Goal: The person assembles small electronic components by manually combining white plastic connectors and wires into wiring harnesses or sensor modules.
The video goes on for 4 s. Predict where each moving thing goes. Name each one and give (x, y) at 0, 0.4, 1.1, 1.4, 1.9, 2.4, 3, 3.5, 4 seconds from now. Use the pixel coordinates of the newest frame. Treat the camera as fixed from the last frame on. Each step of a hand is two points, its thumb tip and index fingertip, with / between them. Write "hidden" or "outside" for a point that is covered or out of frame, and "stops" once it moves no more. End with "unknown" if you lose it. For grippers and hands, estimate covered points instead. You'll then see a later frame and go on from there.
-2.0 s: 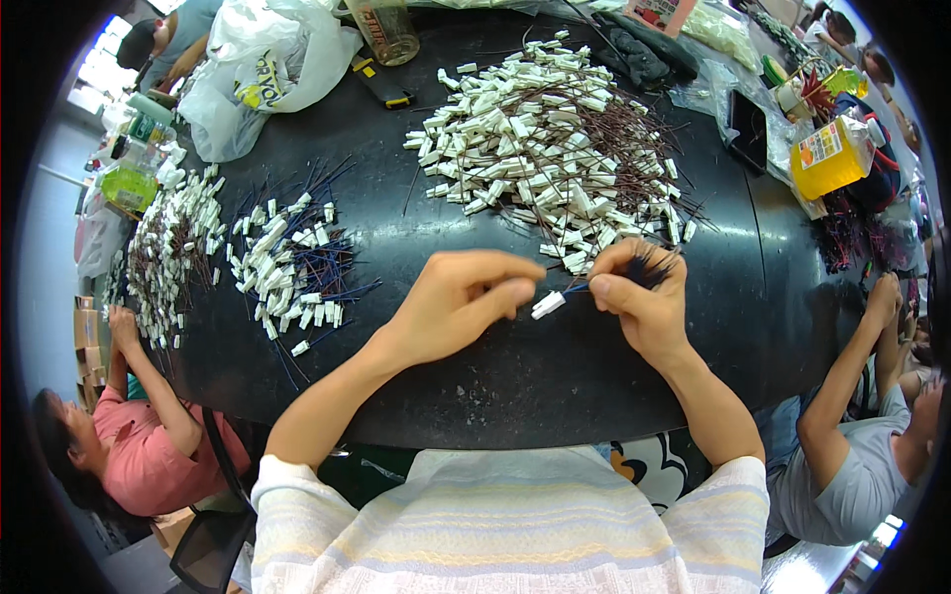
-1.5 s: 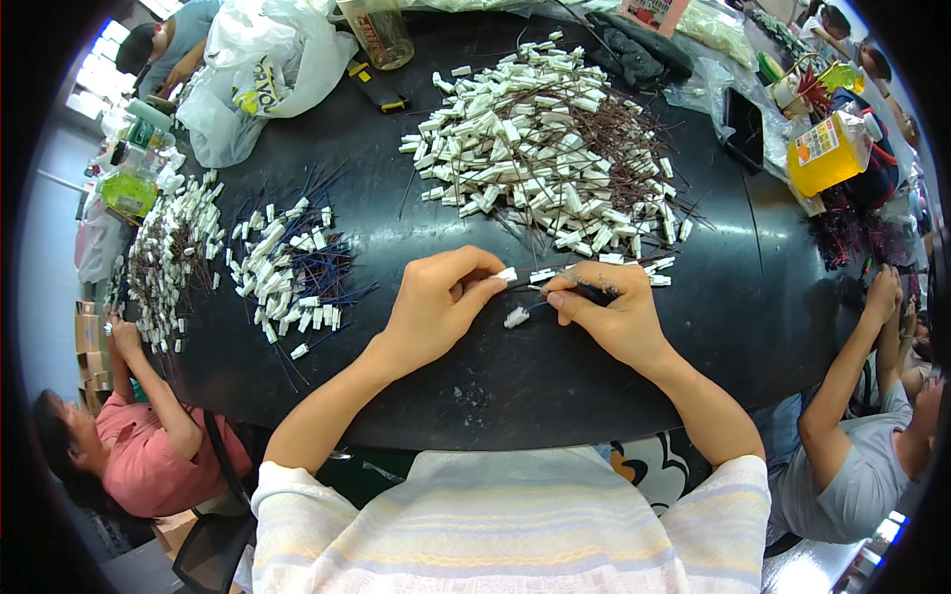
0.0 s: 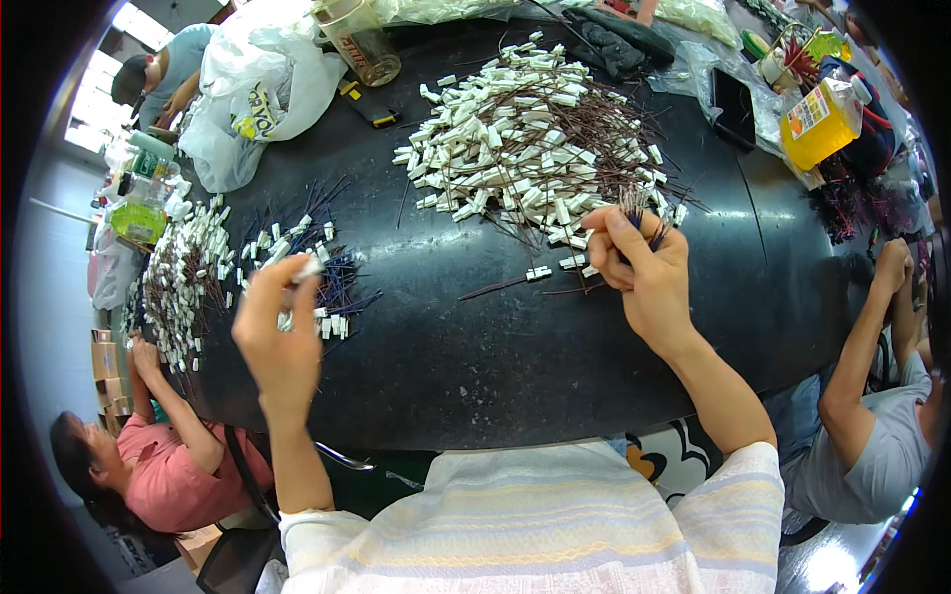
bundle of blue wires: (639, 226) (615, 241) (572, 294) (562, 295) (557, 299) (560, 280) (554, 292) (551, 303) (554, 304)
white connector with brown wire: (538, 273) (536, 272) (458, 275) (491, 302) (508, 313) (517, 296) (504, 309) (508, 322) (512, 330)
white connector with brown wire: hidden hidden (518, 251) (518, 251) (518, 251) (521, 251) (484, 291) (490, 294) (492, 298)
left hand: (314, 288)/(303, 265) (523, 296)/(541, 271) (446, 278)/(455, 271) (479, 304)/(483, 294) (493, 315)/(498, 306) (509, 255)/(516, 234) (483, 267)/(469, 284) (485, 269)/(470, 293) (486, 272)/(471, 298)
right hand: (615, 216)/(589, 226) (598, 236)/(587, 244) (544, 301)/(543, 288) (537, 311)/(544, 306) (532, 316)/(540, 313) (547, 294)/(548, 299) (530, 302)/(539, 309) (531, 316)/(541, 310) (538, 319)/(546, 311)

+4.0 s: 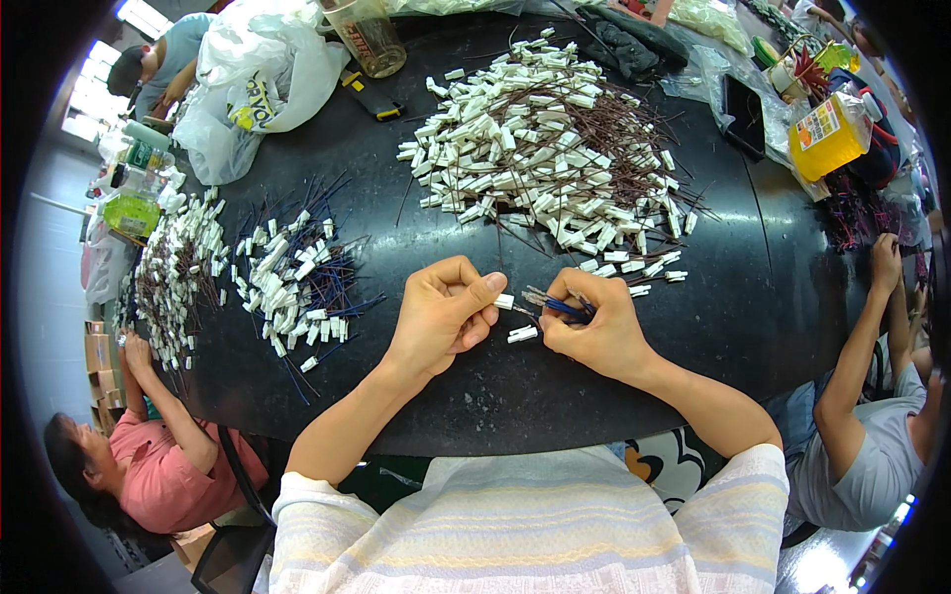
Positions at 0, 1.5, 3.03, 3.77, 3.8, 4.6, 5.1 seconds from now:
bundle of blue wires: (565, 309) (569, 288) (562, 306) stops
white connector with brown wire: (522, 334) (521, 305) (514, 329) (519, 329) stops
white connector with brown wire: (504, 301) (523, 290) (512, 322) (519, 324) stops
white connector with brown wire: hidden (479, 259) (508, 305) (510, 319) stops
white connector with brown wire: hidden (496, 254) (484, 273) (500, 296) (500, 296) (506, 302) (510, 309)
white connector with brown wire: hidden hidden (456, 241) (456, 241) (456, 241) (479, 274) (496, 298)
left hand: (498, 274)/(481, 300) (471, 259)/(478, 247) (487, 289)/(490, 281) (490, 303)/(496, 292) (490, 303)/(497, 292) (473, 279)/(472, 254) (499, 302)/(503, 288)
right hand: (548, 324)/(556, 315) (546, 292)/(548, 293) (538, 320)/(540, 313) (542, 318)/(550, 314) (542, 319)/(549, 315) (538, 319)/(539, 312) (546, 313)/(548, 309)

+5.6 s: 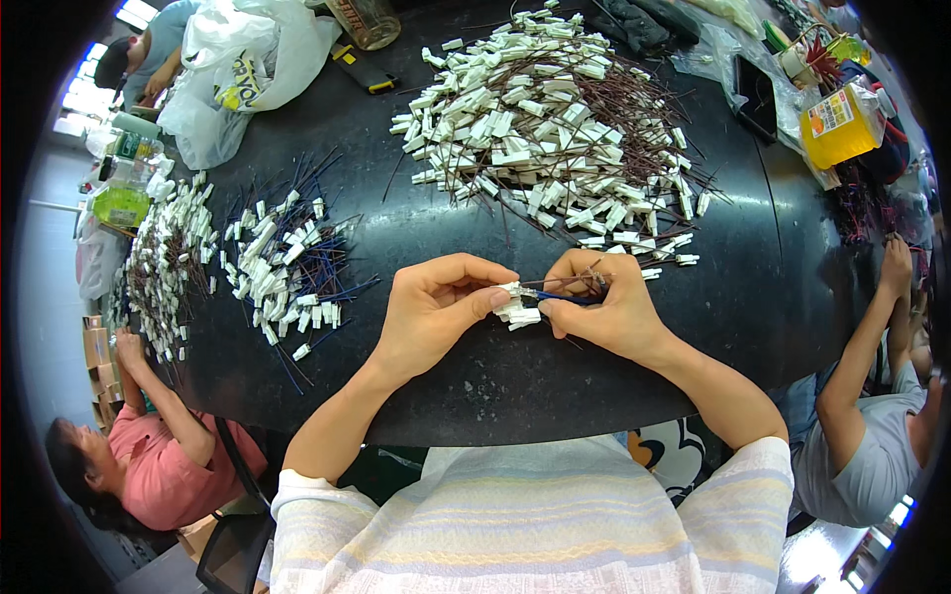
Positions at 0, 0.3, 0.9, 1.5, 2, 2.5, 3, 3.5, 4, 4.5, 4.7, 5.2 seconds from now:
bundle of blue wires: (572, 294) (572, 291) (570, 300) (579, 265) (580, 265) (592, 277) (586, 281) (588, 279) (584, 284) (599, 261) (604, 258) (593, 268)
white connector with brown wire: (508, 290) (512, 293) (516, 300) (416, 271) hidden hidden hidden hidden hidden hidden hidden hidden
white connector with brown wire: hidden hidden hidden hidden (456, 218) (503, 258) (506, 284) (514, 287) (530, 294) (548, 266) (545, 262) (535, 278)
white connector with brown wire: hidden hidden hidden hidden hidden hidden hidden hidden hidden (548, 216) (526, 240) (520, 268)
left hand: (504, 296)/(511, 278) (509, 300)/(513, 282) (514, 311)/(513, 303) (443, 279)/(443, 252) (446, 223)/(445, 195) (499, 272)/(497, 255) (505, 288)/(500, 278) (506, 289)/(504, 283) (526, 299)/(525, 293) (543, 224)/(544, 207) (515, 249)/(512, 237) (507, 278)/(510, 264)
right hand: (547, 307)/(548, 299) (548, 308)/(549, 297) (544, 310)/(549, 308) (566, 275)/(567, 273) (570, 268)/(571, 268) (560, 285)/(566, 278) (554, 291)/(563, 282) (554, 292)/(562, 286) (547, 301)/(555, 295) (578, 267)/(580, 268) (576, 264)/(580, 266) (567, 281)/(572, 280)

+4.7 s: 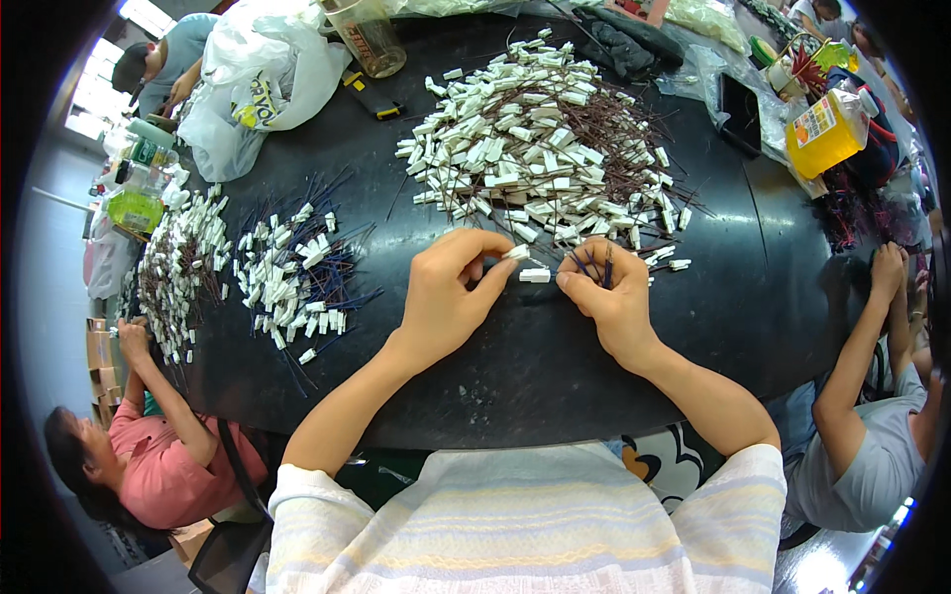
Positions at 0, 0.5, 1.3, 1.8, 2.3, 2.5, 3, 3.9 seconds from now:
bundle of blue wires: (590, 270) (580, 279) (578, 276) (571, 284) (574, 284) (574, 287) (573, 290) (577, 268)
white connector with brown wire: (535, 275) (525, 290) (525, 297) (518, 300) (522, 307) (525, 318) (527, 325) (521, 302)
white connector with brown wire: (517, 254) (512, 280) (528, 280) (515, 287) (519, 294) (516, 305) (517, 296) (519, 280)
white connector with brown wire: hidden hidden hidden (502, 280) (508, 286) (511, 287) (524, 302) (528, 269)
left hand: (507, 263)/(504, 251) (500, 289)/(502, 276) (520, 243)/(523, 231) (493, 291)/(495, 275) (492, 298)/(502, 287) (489, 299)/(504, 284) (503, 317)/(520, 304) (497, 254)/(490, 243)
right hand: (564, 276)/(567, 278) (555, 292)/(560, 291) (562, 283)/(567, 290) (543, 293)/(552, 296) (546, 294)/(555, 299) (549, 299)/(553, 303) (547, 305)/(549, 308) (556, 276)/(558, 284)

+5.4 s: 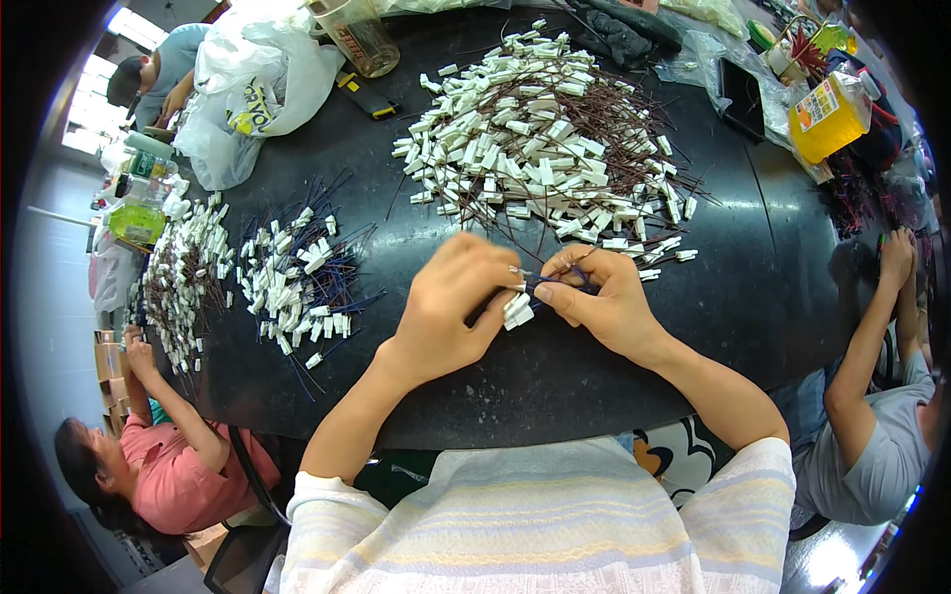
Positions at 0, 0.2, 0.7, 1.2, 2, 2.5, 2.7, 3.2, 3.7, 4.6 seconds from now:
bundle of blue wires: (571, 276) (568, 278) (561, 256) (574, 271) (577, 282) (579, 283) (579, 279) (581, 270) (587, 274) (585, 284)
white connector with brown wire: hidden hidden hidden hidden hidden hidden (491, 202) (487, 228) (479, 244) (516, 295)
left hand: (497, 299)/(513, 281) (538, 308)/(532, 278) (270, 258)/(261, 237) (517, 192)/(540, 179) (509, 302)/(506, 291) (483, 204)/(482, 187) (490, 196)/(485, 182) (474, 237)/(479, 219) (483, 259)/(480, 242) (507, 299)/(508, 294)
right hand: (540, 298)/(545, 292) (537, 291)/(540, 290) (562, 264)/(544, 283) (558, 273)/(561, 281) (544, 301)/(552, 300) (546, 295)/(550, 299) (544, 294)/(548, 297) (546, 290)/(553, 287) (549, 292)/(554, 288) (546, 300)/(550, 301)

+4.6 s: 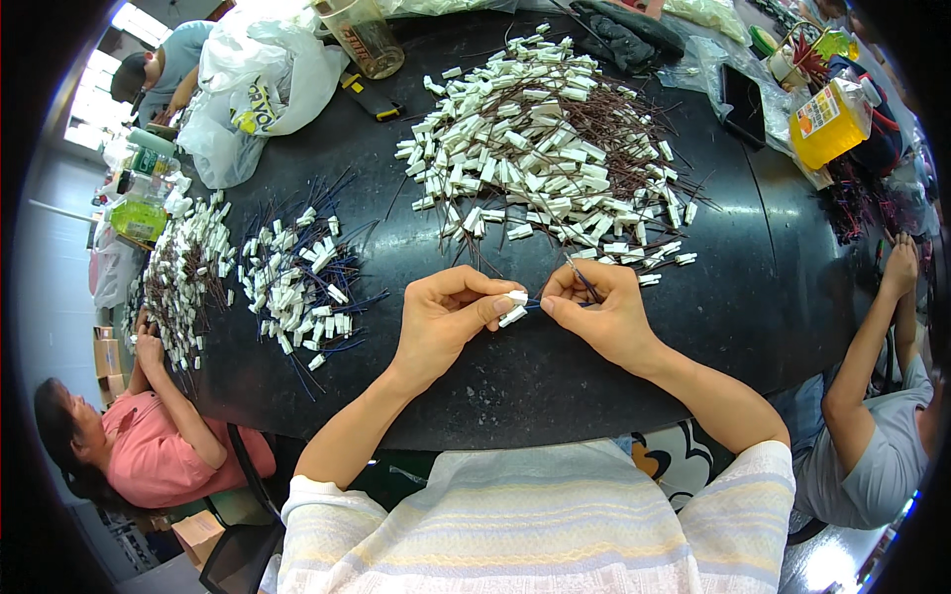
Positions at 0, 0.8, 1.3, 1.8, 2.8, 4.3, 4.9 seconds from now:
bundle of blue wires: (585, 287) (576, 260) (560, 271) (541, 282) (563, 282) hidden hidden
white connector with brown wire: hidden hidden (461, 228) (480, 262) (515, 286) (504, 302) (499, 306)
left hand: (508, 301)/(509, 296) (314, 242)/(302, 209) (450, 233)/(451, 218) (465, 252)/(464, 251) (507, 290)/(502, 289) (483, 256)/(488, 254) (496, 276)/(494, 276)
right hand: (547, 302)/(551, 304) (571, 267)/(544, 274) (557, 282)/(555, 288) (546, 292)/(541, 287) (545, 289)/(550, 286) (535, 290)/(534, 293) (534, 291)/(529, 296)

